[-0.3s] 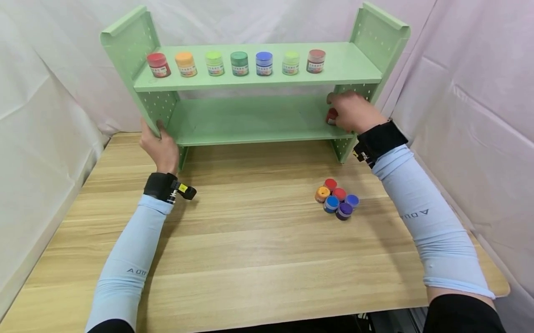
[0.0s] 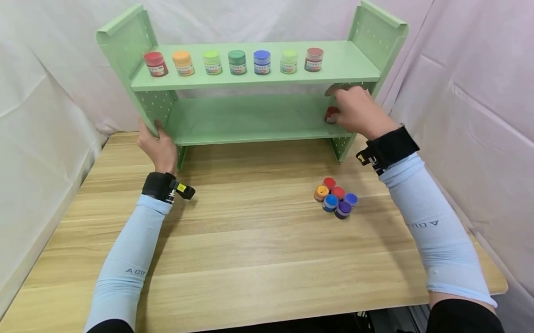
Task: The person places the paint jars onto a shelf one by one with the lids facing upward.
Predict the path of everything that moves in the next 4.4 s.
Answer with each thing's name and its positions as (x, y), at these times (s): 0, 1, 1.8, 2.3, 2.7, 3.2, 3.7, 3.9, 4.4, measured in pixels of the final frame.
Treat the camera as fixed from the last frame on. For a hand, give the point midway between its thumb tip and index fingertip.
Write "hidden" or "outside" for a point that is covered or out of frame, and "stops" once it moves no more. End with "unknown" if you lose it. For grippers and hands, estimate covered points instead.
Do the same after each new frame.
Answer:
small crimson paint jar: (329, 184) (328, 182) (329, 178) (330, 172) (331, 172) (331, 171) (331, 170) (332, 166) (334, 161)
right hand: (330, 106) (328, 183) (328, 179) (331, 171) (332, 167) (332, 172) (333, 170) (334, 168) (335, 160)

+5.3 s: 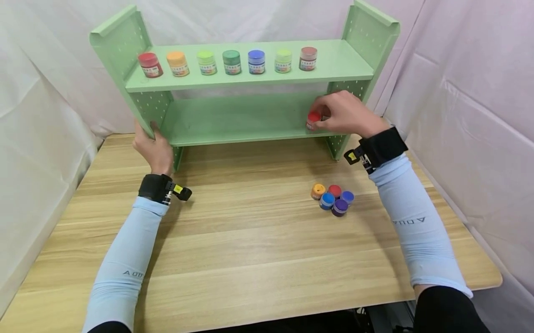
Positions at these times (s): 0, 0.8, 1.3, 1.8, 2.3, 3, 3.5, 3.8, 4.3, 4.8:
small orange paint jar: (318, 191) (318, 191) (318, 191) (318, 191) (318, 191) (318, 191) (317, 190) (316, 189) (317, 180) (317, 175)
right hand: (312, 120) (309, 114) (308, 114) (307, 113) (306, 123) (314, 178) (317, 190) (316, 190) (317, 180) (317, 174)

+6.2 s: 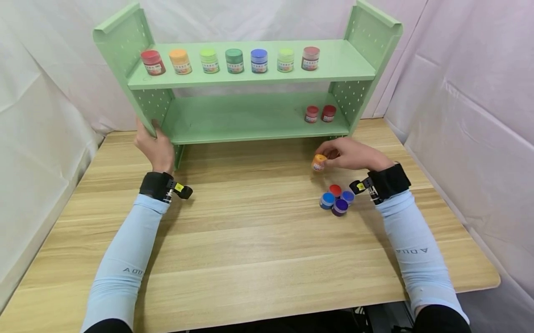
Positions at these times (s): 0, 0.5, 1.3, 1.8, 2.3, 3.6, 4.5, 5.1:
small orange paint jar: (319, 162) (308, 132) (293, 118) stops
right hand: (320, 161) (308, 132) (291, 118) (290, 112) (288, 107) (311, 164) (333, 187) (332, 187)

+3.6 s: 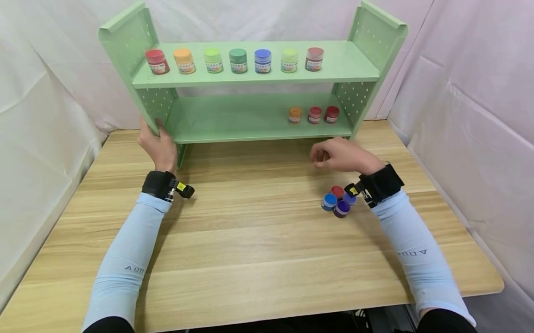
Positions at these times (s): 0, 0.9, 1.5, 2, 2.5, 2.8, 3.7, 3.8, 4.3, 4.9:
small bright red paint jar: (337, 192) (337, 192) (333, 186) (329, 178) (326, 177) (327, 177) (327, 176) (327, 176) (324, 167) (307, 137)
right hand: (313, 164) (335, 188) (335, 188) (331, 177) (327, 177) (328, 180) (328, 178) (328, 177) (326, 166) (306, 138)

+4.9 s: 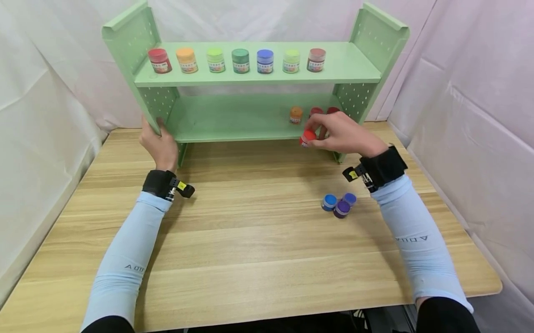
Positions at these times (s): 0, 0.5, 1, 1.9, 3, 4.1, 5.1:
small bright red paint jar: (308, 138) (281, 125) (276, 117) stops
small royal blue paint jar: (350, 200) (350, 200) (350, 200) (350, 200) (350, 200) (346, 196) (328, 173)
right hand: (307, 138) (280, 126) (273, 118) (278, 108) (323, 172) (348, 191) (330, 167)

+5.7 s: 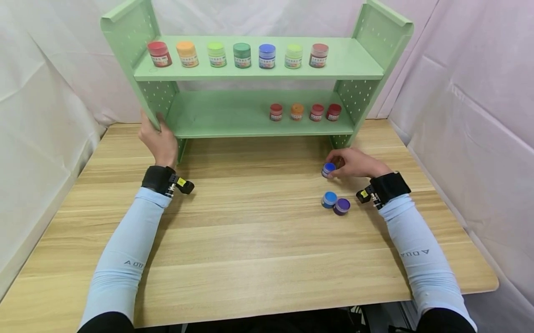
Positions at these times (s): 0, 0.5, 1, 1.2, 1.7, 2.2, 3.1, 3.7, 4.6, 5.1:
small royal blue paint jar: (329, 170) (330, 163) (330, 155) (324, 154) (285, 140) (259, 117) (253, 113) stops
right hand: (329, 171) (330, 164) (329, 157) (321, 155) (283, 141) (256, 118) (250, 111) (262, 113) (321, 175) (326, 194)

